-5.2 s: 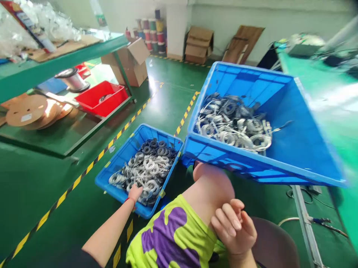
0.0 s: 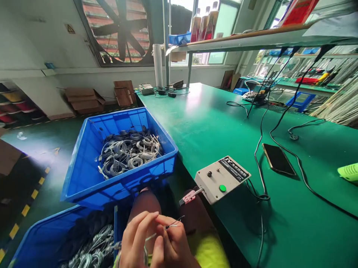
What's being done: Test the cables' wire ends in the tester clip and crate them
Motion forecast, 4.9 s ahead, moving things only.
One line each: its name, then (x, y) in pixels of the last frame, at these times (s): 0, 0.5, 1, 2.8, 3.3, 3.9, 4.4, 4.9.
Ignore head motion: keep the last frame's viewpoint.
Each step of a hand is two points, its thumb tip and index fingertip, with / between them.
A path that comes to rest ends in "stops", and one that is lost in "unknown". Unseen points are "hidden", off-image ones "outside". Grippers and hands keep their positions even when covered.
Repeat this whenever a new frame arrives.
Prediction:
coiled white cable: (144, 252) (143, 250) (142, 255) (140, 246) (136, 250) (133, 250) (136, 247) (137, 246)
right hand: (160, 229)/(145, 227) (171, 222)/(174, 246) (187, 219)/(180, 221) (176, 218)/(175, 217) unknown

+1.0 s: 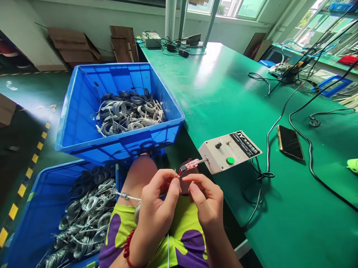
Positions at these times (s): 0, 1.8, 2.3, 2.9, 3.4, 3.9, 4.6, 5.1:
coiled white cable: (139, 208) (136, 201) (132, 204) (130, 203) (133, 201) stops
left hand: (177, 179)/(180, 183) (176, 188)/(179, 187) (166, 181)/(168, 181) (168, 185)/(171, 186) (172, 187)/(175, 188) (173, 185)/(178, 185) (171, 184)/(178, 182) (172, 185)/(181, 185)
right hand: (186, 183)/(178, 184) (174, 182)/(174, 180) unknown

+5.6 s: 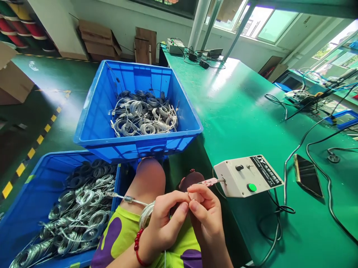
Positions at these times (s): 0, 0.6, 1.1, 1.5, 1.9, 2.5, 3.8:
coiled white cable: (146, 214) (146, 214) (147, 214) (148, 212) (150, 210) (148, 211) (160, 200)
left hand: (187, 204)/(196, 207) (185, 202)/(195, 201) (186, 198)/(190, 196) (186, 199)/(188, 198) (190, 203)/(190, 204) (187, 201)/(188, 202) (193, 181)/(194, 182)
right hand: (192, 204)/(190, 194) (192, 202)/(190, 199) (185, 195)/(184, 191) (188, 195)/(186, 191) (192, 201)/(187, 198) (191, 201)/(184, 199) (216, 182)/(204, 176)

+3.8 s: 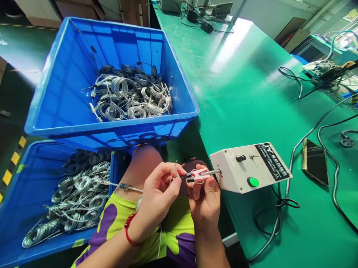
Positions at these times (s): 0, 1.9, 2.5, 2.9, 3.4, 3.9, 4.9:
coiled white cable: (139, 199) (136, 207) (130, 210) (132, 208) (136, 198) (138, 197) (135, 202)
left hand: (182, 175)/(182, 176) (182, 183)/(177, 188) (175, 197)/(172, 202) (179, 197)/(180, 202) (182, 181)/(184, 183) (182, 182)/(185, 181) (182, 184)/(182, 187)
right hand: (209, 175)/(197, 168) (168, 185)/(168, 186) (180, 205)/(181, 195) (214, 188)/(187, 190) (214, 178)/(199, 173) (215, 177)/(202, 176) (200, 172)/(182, 179)

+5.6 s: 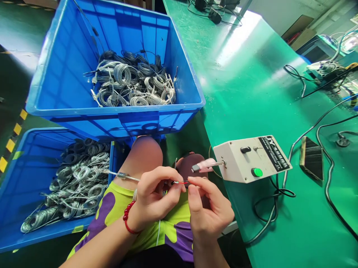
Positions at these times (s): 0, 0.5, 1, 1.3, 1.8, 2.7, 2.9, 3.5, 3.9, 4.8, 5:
coiled white cable: (136, 191) (143, 189) (142, 187) (144, 181) (147, 180) (140, 186) (137, 187) (138, 188) (142, 188) stops
left hand: (180, 182)/(183, 183) (188, 190)/(194, 190) (187, 181)/(193, 183) (186, 170)/(189, 169) (188, 169)/(192, 166) (184, 169)/(186, 168) (180, 168)/(180, 167) (183, 180)/(184, 180) (186, 182)/(187, 183) (184, 176)/(184, 179) (184, 175)/(188, 174)
right hand: (188, 185)/(187, 181) (192, 183)/(191, 183) (216, 172)/(196, 181) (219, 163)/(202, 156) (217, 162)/(204, 160) (197, 165)/(196, 172) (197, 168)/(193, 181) (186, 183)/(189, 175) (187, 183)/(191, 182) (190, 177)/(190, 179) (216, 169)/(200, 165)

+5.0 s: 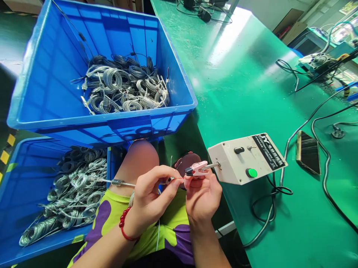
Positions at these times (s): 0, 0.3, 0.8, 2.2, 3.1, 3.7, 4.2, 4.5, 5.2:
coiled white cable: (133, 196) (134, 195) (134, 196) (126, 203) (122, 205) (131, 203) (126, 203) (125, 202) (130, 198)
left hand: (178, 180)/(181, 180) (179, 174)/(181, 174) (181, 174)/(182, 175) (173, 193)/(180, 196) (174, 197)/(179, 195) (177, 192)/(181, 190) (173, 191)/(180, 189) (170, 187)/(177, 184) (173, 179)/(176, 177)
right hand: (211, 172)/(195, 169) (215, 167)/(196, 162) (213, 166)/(196, 163) (180, 194)/(181, 191) (170, 198)/(175, 194) (178, 193)/(178, 192) (172, 191)/(172, 186) (172, 186)/(173, 185) (203, 175)/(182, 182)

